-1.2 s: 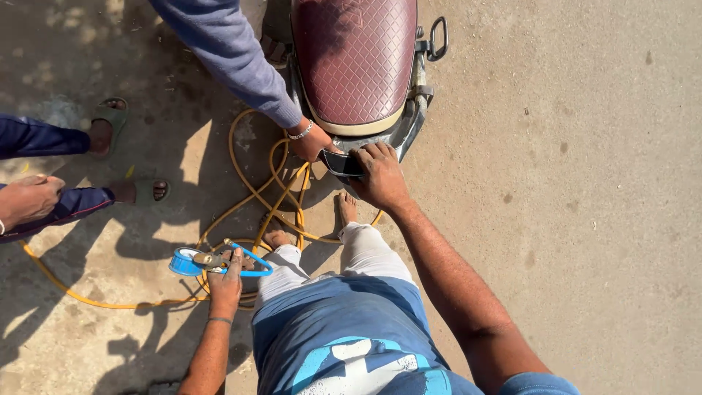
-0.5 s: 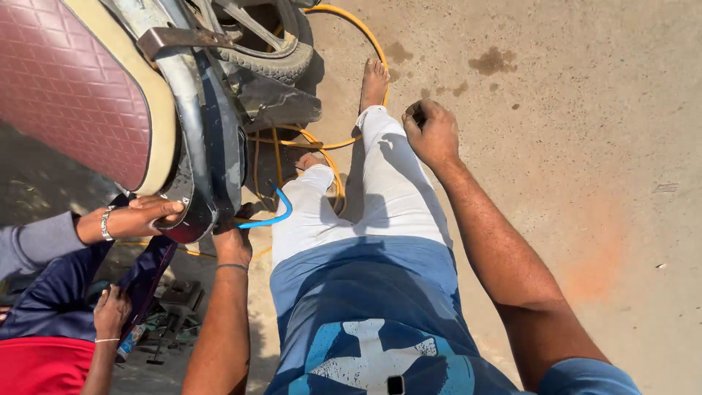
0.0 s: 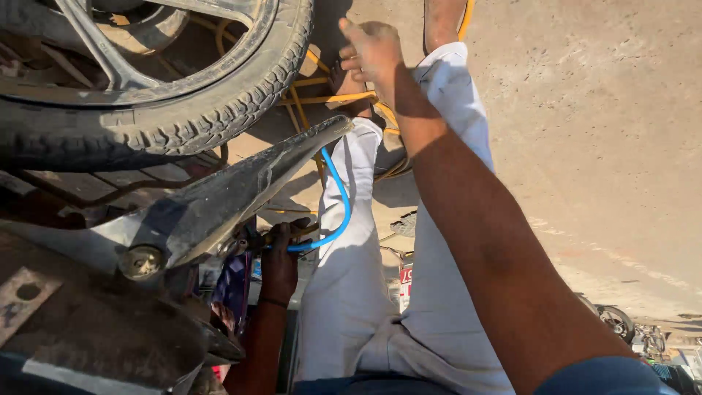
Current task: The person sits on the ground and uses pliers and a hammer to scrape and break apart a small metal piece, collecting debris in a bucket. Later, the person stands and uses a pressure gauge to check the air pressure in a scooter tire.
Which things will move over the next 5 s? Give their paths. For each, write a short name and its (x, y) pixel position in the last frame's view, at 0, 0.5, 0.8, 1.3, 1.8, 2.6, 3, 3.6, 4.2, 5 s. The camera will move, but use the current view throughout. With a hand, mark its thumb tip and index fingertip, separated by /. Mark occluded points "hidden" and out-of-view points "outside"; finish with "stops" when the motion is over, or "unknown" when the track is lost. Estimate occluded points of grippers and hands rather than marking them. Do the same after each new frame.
tire pressure gauge with blue hose: (274, 241) (228, 265) (234, 256) (228, 248) (249, 245) (265, 218) (269, 214) (278, 204) (285, 200) (278, 201)
motorcycle wheel with dusty tire: (148, 66) (275, 71) (304, 53) (293, 52) (265, 60) (332, 37) (304, 44) (329, 29) (328, 29) (305, 7)
left hand: (289, 235)/(299, 228) (260, 244)/(268, 252) (269, 240)/(275, 248) (257, 233)/(268, 240) (267, 229)/(276, 231) (292, 209)/(302, 211) (297, 205)/(304, 209) (304, 195)/(310, 201) (311, 194)/(318, 199) (306, 199)/(313, 204)
right hand: (347, 31)/(349, 38) (284, 18)/(262, 31) (309, 9)/(285, 22) (307, 23)/(270, 40) outside (336, 15)/(298, 35) (329, 10)/(286, 35) (334, 21)/(297, 35) (336, 20)/(294, 37) (321, 51)/(285, 43)

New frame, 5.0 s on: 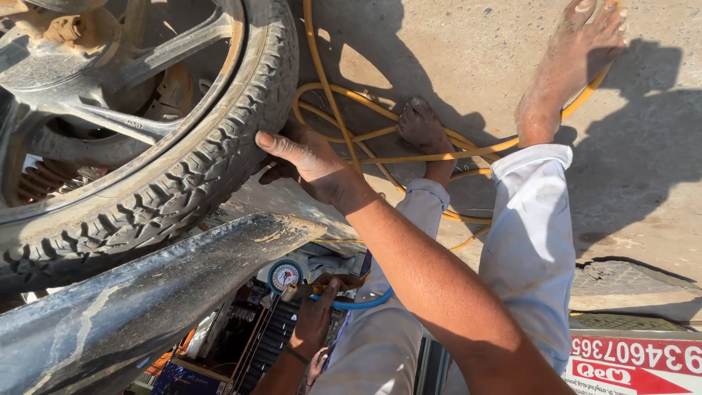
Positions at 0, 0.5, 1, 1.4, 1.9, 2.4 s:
motorcycle wheel with dusty tire: (134, 126) (157, 132) (157, 140) (169, 141) (169, 129) (175, 132)
left hand: (333, 284)/(348, 287) (339, 277)/(351, 279) (339, 273)/(355, 277) (341, 275)/(355, 279) (342, 272)/(353, 274) (345, 277)/(351, 277)
right hand: (266, 136)/(252, 127) (277, 138)/(260, 138) (275, 135)/(251, 146) (278, 130)/(255, 144) (267, 139)/(250, 159) (264, 129)/(237, 149)

